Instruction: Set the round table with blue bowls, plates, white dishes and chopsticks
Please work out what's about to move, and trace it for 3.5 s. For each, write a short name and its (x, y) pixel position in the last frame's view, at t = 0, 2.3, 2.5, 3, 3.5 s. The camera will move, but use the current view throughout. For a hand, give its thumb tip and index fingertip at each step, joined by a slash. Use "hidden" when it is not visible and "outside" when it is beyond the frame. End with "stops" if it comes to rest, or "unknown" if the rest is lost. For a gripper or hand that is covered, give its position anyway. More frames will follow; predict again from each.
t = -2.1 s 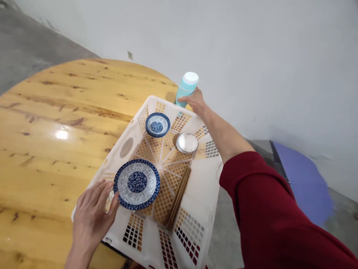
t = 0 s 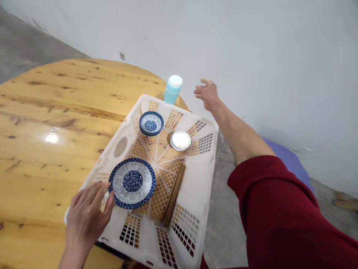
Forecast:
stack of blue patterned plates: (132, 182) (140, 208) (126, 261) outside outside
left hand: (111, 191)/(111, 185) (114, 234)/(122, 215) outside/(104, 262) outside outside

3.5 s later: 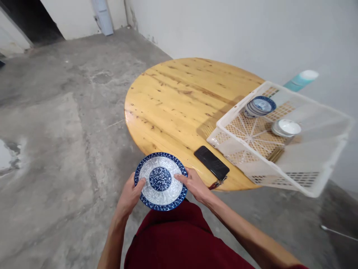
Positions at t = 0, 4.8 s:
stack of blue patterned plates: (161, 181) (189, 84)
right hand: (173, 176)/(172, 176) (163, 117)/(164, 119)

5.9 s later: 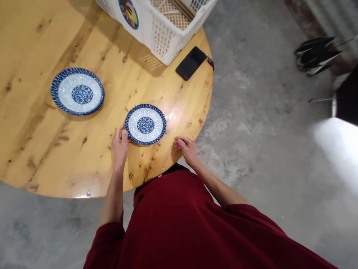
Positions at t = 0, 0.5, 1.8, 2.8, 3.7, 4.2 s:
left hand: (126, 129)/(126, 126) (110, 153)/(111, 149) (152, 210)/(147, 200) (83, 251)/(86, 235) (54, 197)/(61, 186) (74, 178)/(79, 170)
right hand: (178, 140)/(176, 140) (182, 150)/(179, 151) (201, 179)/(196, 175) (164, 205)/(163, 203) (151, 138)/(150, 144) (153, 137)/(152, 138)

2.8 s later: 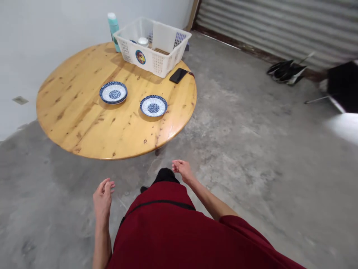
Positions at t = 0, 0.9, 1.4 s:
left hand: (109, 182)/(110, 180) (96, 140)/(98, 142) (108, 129)/(110, 132)
right hand: (173, 162)/(173, 162) (158, 113)/(157, 117) (159, 114)/(158, 115)

